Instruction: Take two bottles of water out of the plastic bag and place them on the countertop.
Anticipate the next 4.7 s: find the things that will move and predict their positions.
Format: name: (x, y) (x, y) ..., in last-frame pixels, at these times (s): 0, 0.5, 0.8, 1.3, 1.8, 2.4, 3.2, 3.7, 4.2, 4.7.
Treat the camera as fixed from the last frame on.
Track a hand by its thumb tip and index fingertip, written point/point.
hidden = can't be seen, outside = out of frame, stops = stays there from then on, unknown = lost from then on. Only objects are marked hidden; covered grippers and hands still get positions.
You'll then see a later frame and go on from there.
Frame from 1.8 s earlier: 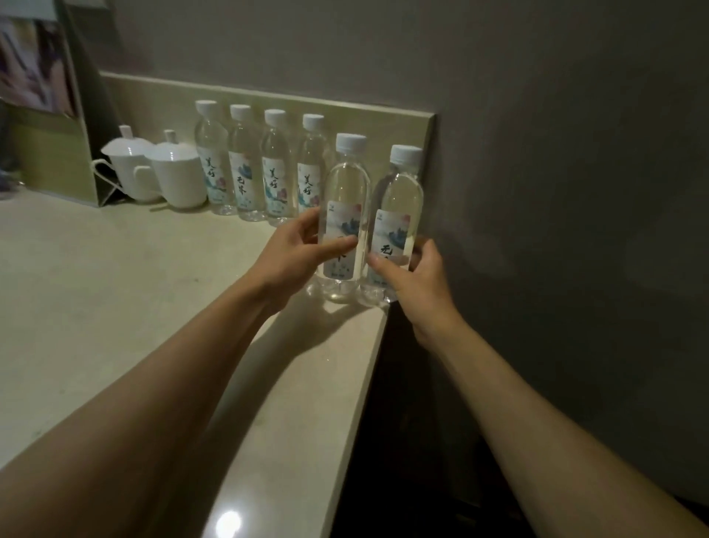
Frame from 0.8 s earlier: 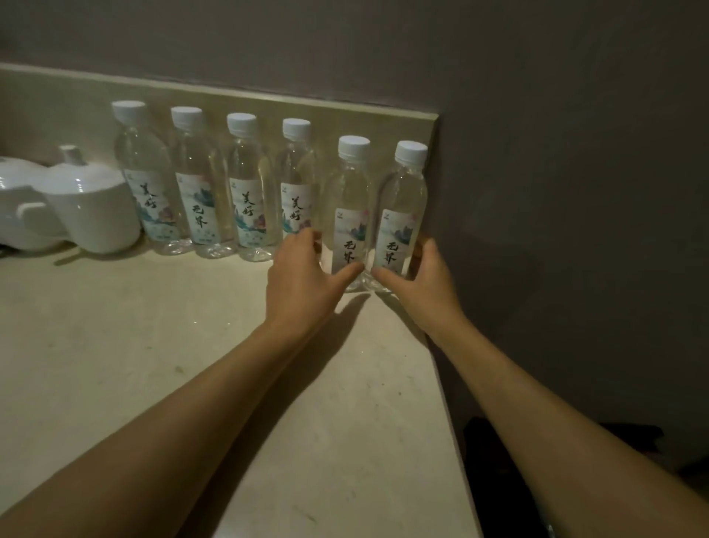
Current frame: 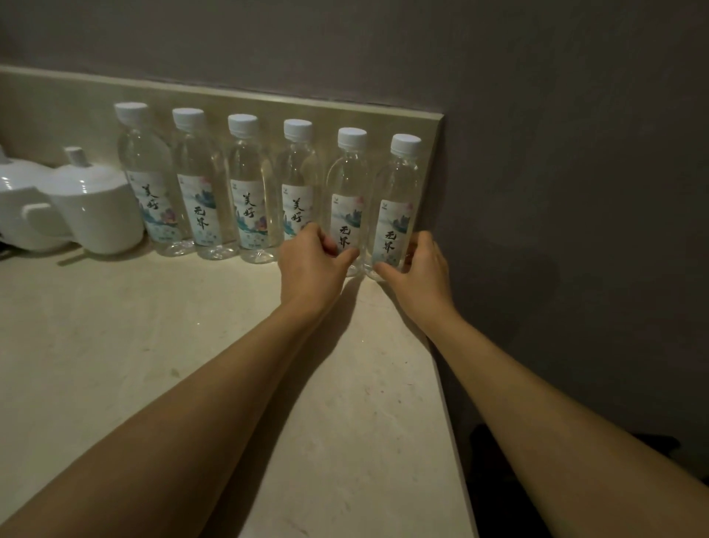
clear plastic bag of bottles: (569, 520) (569, 520) (569, 520) (569, 520) (569, 520) (569, 520) (569, 520) (590, 532) (593, 537) (598, 537)
left hand: (356, 246)/(339, 249) (355, 237)/(339, 244) (355, 238)/(339, 245) (347, 229)/(345, 228) (441, 247)/(455, 267) outside outside outside outside outside
right hand: (378, 262)/(402, 240) (375, 252)/(399, 233) (376, 253)/(399, 233) (381, 246)/(405, 226) (483, 270)/(482, 266) outside outside outside/(631, 534) (623, 518)/(620, 533) (631, 525)/(624, 533)

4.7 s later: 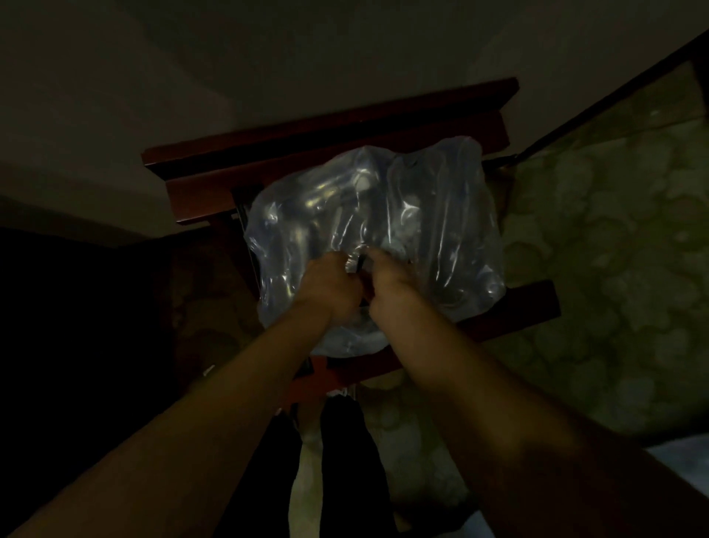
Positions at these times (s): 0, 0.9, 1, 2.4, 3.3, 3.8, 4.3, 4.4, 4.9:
clear water bottle with white cap: hidden (429, 281) (432, 280) (449, 242) hidden hidden hidden hidden hidden
clear plastic bag of bottles: (374, 244) (362, 240) (361, 240) (362, 255) (362, 255) (362, 255) hidden hidden hidden
left hand: (356, 273)/(360, 278) (389, 284)/(348, 274) (380, 289)/(334, 268) (351, 282)/(348, 265) unknown
right hand: (362, 250)/(353, 261) (438, 240)/(440, 280) (436, 238)/(435, 287) (419, 331)/(419, 249) unknown

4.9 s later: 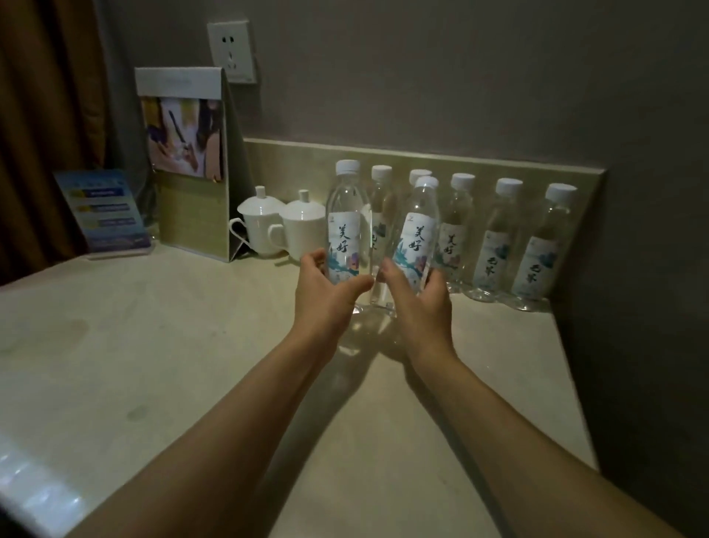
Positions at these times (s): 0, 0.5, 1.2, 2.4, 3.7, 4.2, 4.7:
clear water bottle with white cap: (348, 235) (325, 226) (336, 228) (338, 228) (337, 228) (332, 228) (328, 226)
clear water bottle with white cap: (411, 244) (372, 229) (373, 234) (369, 233) stops
left hand: (376, 279)/(336, 248) (345, 261)/(314, 233) (348, 264)/(322, 232) (342, 254)/(335, 230) (340, 255)/(336, 230) (340, 254)/(330, 226) (334, 234)/(328, 225)
right hand: (385, 260)/(400, 263) (337, 254)/(376, 250) (348, 261)/(387, 248) (352, 256)/(382, 249) (351, 255)/(382, 251) (344, 255)/(382, 249) (370, 251)/(400, 248)

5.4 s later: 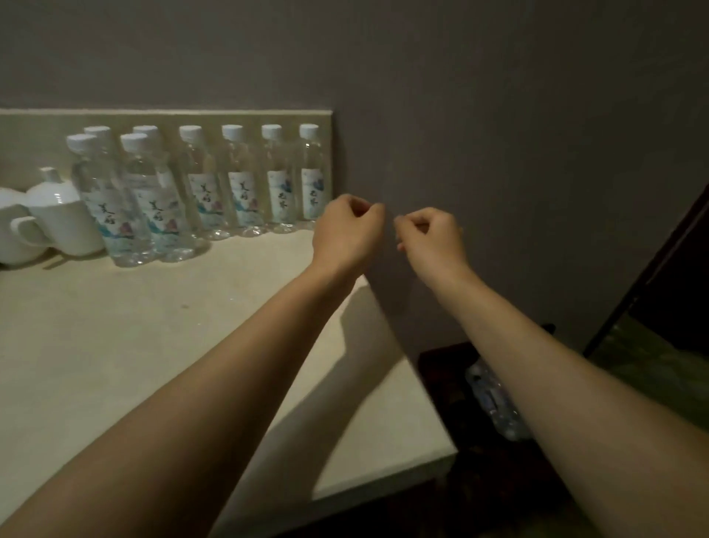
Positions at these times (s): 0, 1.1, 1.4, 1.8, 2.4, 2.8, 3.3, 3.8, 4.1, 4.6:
clear water bottle with white cap: hidden hidden hidden hidden hidden (545, 398) (552, 382) (545, 386) (540, 386) (545, 389)
clear plastic bag of bottles: (498, 399) (498, 399) (498, 399) (498, 399) (523, 410) (527, 402) (526, 398) (519, 401) (520, 398) (528, 395)
left hand: (381, 202)/(383, 210) (555, 332)/(560, 336) (544, 355)/(551, 365) (546, 376)/(550, 378) (539, 396)/(538, 402) (543, 398)/(534, 396) (531, 398)/(527, 397) (523, 418)/(497, 410) (523, 421)/(503, 419) (523, 411)/(499, 412)
right hand: (397, 214)/(394, 227) (583, 344)/(579, 342) (564, 370)/(559, 373) (548, 393)/(544, 396) (550, 414)/(546, 404) (553, 403)/(544, 396) (551, 382)/(551, 380) (549, 386)/(542, 378) stops

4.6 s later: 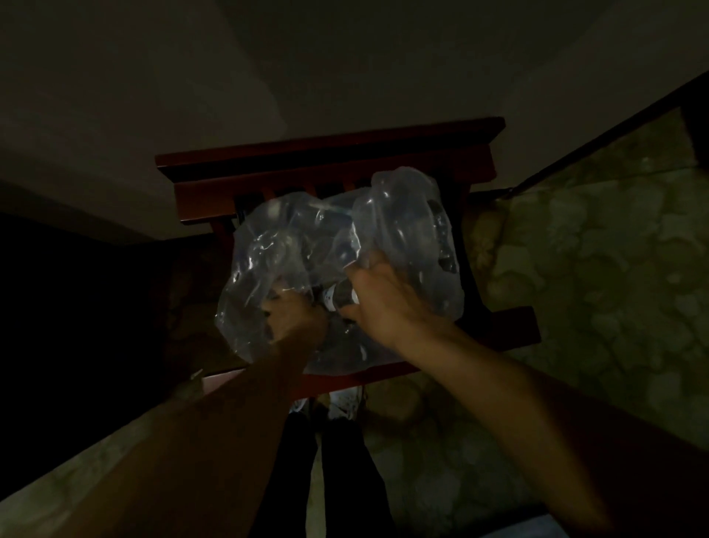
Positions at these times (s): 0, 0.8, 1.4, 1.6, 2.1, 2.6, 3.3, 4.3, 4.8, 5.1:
clear water bottle with white cap: hidden (309, 273) (210, 292) hidden hidden hidden hidden hidden hidden hidden
clear water bottle with white cap: (341, 296) (370, 290) (422, 231) hidden hidden hidden hidden hidden hidden hidden
clear plastic bag of bottles: (343, 273) (362, 286) stops
left hand: (316, 301)/(280, 292) (322, 244)/(315, 240) (280, 183)/(251, 126) (183, 62)/outside unknown
right hand: (341, 302)/(350, 274) (359, 267)/(361, 248) (390, 176)/(407, 110) (372, 93)/outside unknown

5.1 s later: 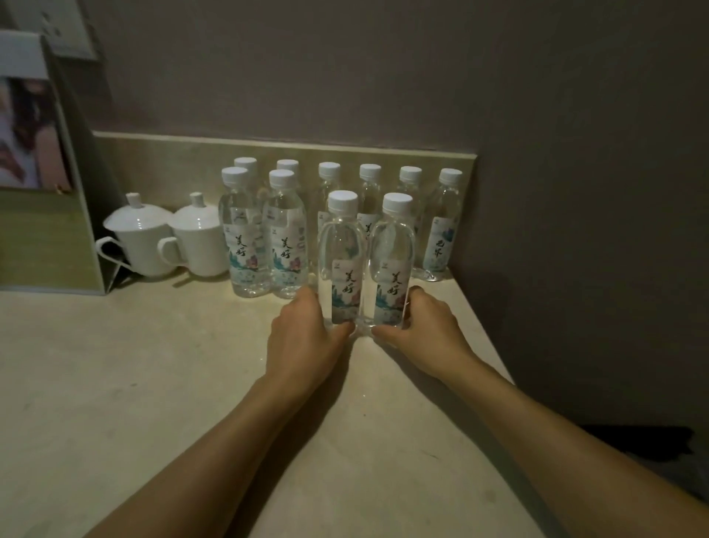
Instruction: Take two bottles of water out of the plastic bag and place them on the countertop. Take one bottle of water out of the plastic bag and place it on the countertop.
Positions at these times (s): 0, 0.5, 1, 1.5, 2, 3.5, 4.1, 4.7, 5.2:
clear water bottle with white cap: (342, 265) (334, 243) (328, 236) (327, 232) (327, 231) (382, 250) hidden hidden hidden
clear water bottle with white cap: (391, 266) (378, 247) (369, 237) (368, 234) (368, 234) (421, 250) hidden hidden hidden
left hand: (358, 322)/(330, 297) (341, 298)/(319, 283) (336, 288)/(314, 280) (331, 283)/(315, 281) (331, 281)/(313, 283) (558, 302)/(533, 338) outside outside (670, 480)/(674, 489)
right hand: (366, 325)/(391, 300) (358, 304)/(380, 280) (352, 291)/(375, 271) (351, 290)/(376, 269) (353, 288)/(377, 268) (552, 303)/(547, 299) outside outside outside/(708, 521)

